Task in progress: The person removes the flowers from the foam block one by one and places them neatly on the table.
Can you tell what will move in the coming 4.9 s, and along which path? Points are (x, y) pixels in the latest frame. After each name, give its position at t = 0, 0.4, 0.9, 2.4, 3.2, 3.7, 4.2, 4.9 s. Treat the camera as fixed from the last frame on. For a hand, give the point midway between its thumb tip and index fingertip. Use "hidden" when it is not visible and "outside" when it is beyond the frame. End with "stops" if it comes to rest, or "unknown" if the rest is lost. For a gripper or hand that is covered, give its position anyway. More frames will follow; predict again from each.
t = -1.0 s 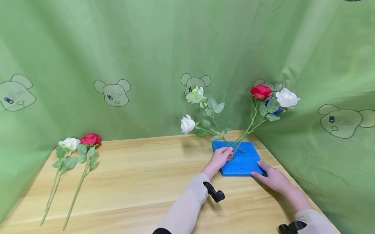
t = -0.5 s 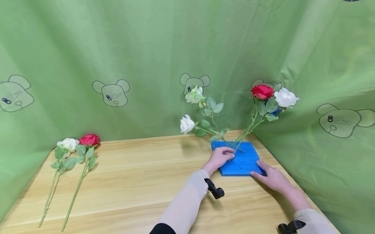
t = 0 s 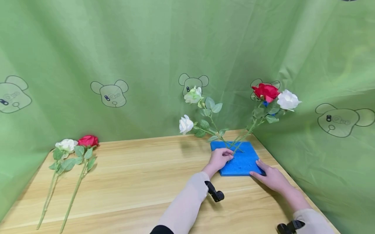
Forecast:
red rose: (254, 122) (251, 120) (247, 120) (221, 134) (176, 140) (147, 144) (131, 149) (116, 159)
left hand: (242, 154) (241, 153) (241, 151) (219, 171) (180, 179) (155, 184) (140, 189) (127, 194)

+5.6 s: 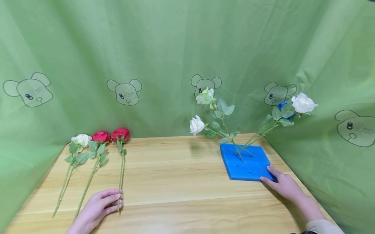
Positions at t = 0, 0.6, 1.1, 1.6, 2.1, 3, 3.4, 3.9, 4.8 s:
left hand: (132, 192) (129, 193) (119, 190) (120, 185) (135, 174) (177, 162) (194, 157) (215, 153) (244, 152)

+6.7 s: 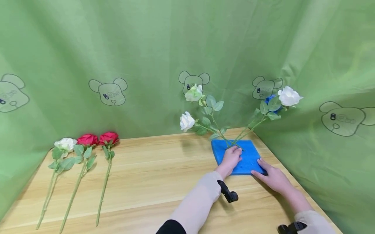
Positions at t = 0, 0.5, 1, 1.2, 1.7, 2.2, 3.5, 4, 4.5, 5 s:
white rose: (210, 130) (213, 137) (216, 145) (211, 144) (208, 135) (204, 135) (177, 143) (165, 149) (150, 156) (141, 163)
left hand: (248, 146) (249, 146) (250, 147) (248, 147) (244, 150) (240, 154) (197, 166) (182, 171) (167, 177) (155, 179)

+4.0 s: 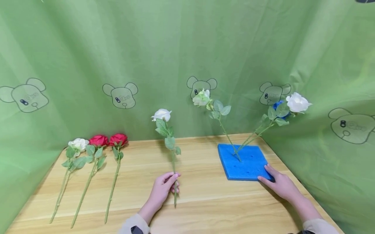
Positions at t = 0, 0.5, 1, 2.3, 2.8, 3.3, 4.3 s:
white rose: (172, 151) (158, 157) (149, 164) (139, 171) stops
left hand: (189, 174) (173, 179) (162, 181) (144, 178) (138, 171) (145, 158) (188, 144)

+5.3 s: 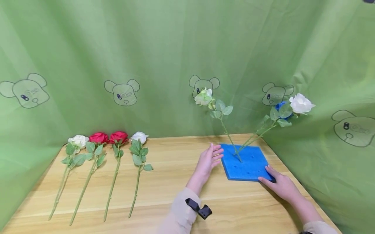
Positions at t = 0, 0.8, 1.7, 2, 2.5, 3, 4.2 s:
pale green rose: (223, 123) (223, 123) (222, 125) (222, 125) (222, 126) (216, 124) (192, 131)
left hand: (225, 144) (241, 150) (247, 152) (247, 152) (247, 152) (244, 153) (216, 163)

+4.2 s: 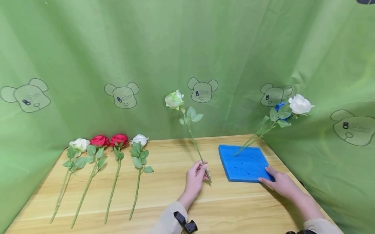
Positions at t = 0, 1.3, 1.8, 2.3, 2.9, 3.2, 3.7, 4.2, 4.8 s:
pale green rose: (190, 132) (167, 172) (160, 170) (164, 169) stops
left hand: (216, 164) (182, 195) (174, 189) (165, 190) (166, 171) (177, 158) (200, 145) (217, 136) (234, 142)

